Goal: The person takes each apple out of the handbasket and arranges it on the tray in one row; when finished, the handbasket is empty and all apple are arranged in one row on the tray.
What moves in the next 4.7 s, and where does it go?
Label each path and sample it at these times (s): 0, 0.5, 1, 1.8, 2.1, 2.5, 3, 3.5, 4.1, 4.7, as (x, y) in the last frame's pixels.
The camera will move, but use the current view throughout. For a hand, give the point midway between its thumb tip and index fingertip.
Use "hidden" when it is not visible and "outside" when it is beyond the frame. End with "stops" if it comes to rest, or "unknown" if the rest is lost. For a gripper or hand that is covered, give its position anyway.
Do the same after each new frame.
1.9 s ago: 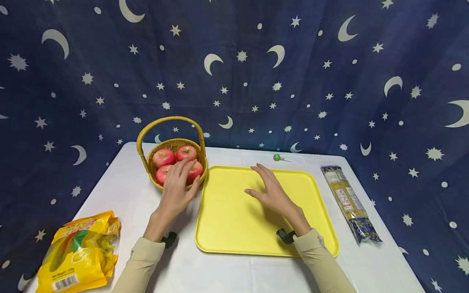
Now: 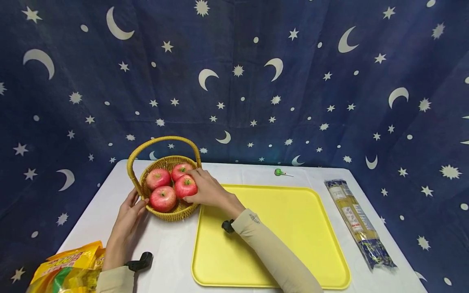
red apple: (186, 187) (202, 187) (220, 193) (217, 200) stops
red apple: (163, 199) (163, 199) (163, 199) (163, 199) (163, 199) (163, 199) (163, 199) (162, 199) (163, 198) (173, 193)
right hand: (185, 187) (200, 187) (219, 192) (216, 201) (217, 200) (207, 189) (179, 189) (166, 195) (164, 198) (172, 193)

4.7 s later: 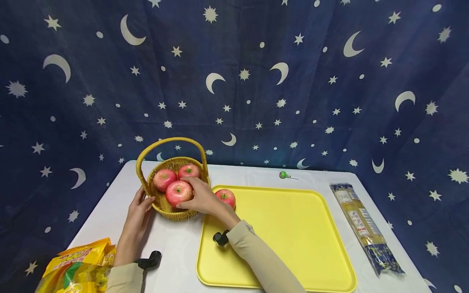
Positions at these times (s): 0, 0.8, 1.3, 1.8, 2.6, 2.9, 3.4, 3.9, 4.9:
red apple: (179, 193) (207, 196) (232, 198) (252, 195) (253, 202) stops
right hand: (178, 192) (207, 197) (232, 199) (254, 196) (253, 202) (253, 201) (256, 201) (255, 191) (193, 181)

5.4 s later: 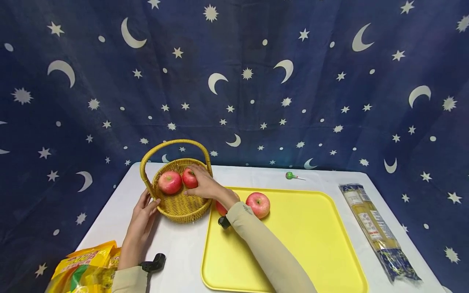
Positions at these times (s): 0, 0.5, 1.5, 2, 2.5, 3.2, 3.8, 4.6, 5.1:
red apple: (191, 178) (190, 181) (188, 188) (196, 189) (218, 196) (259, 199) (288, 199) (290, 209) (291, 210)
right hand: (185, 180) (187, 185) (186, 187) (196, 188) (218, 195) (261, 199) (292, 199) (293, 209) (295, 201)

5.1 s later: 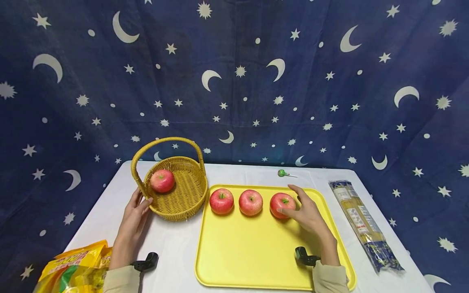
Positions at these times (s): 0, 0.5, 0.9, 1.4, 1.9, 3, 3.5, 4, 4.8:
red apple: (162, 181) (162, 181) (162, 181) (162, 181) (162, 181) (166, 199) (175, 196) (193, 195) (250, 193)
right hand: (286, 197) (250, 186) (214, 186) (178, 185) (169, 179) (164, 199) (172, 194) (190, 194) (249, 192)

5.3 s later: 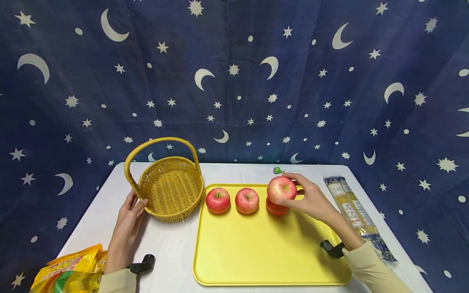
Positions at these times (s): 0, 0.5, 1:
red apple: (281, 190) (308, 196) (306, 201)
right hand: (283, 189) (310, 193) (308, 198)

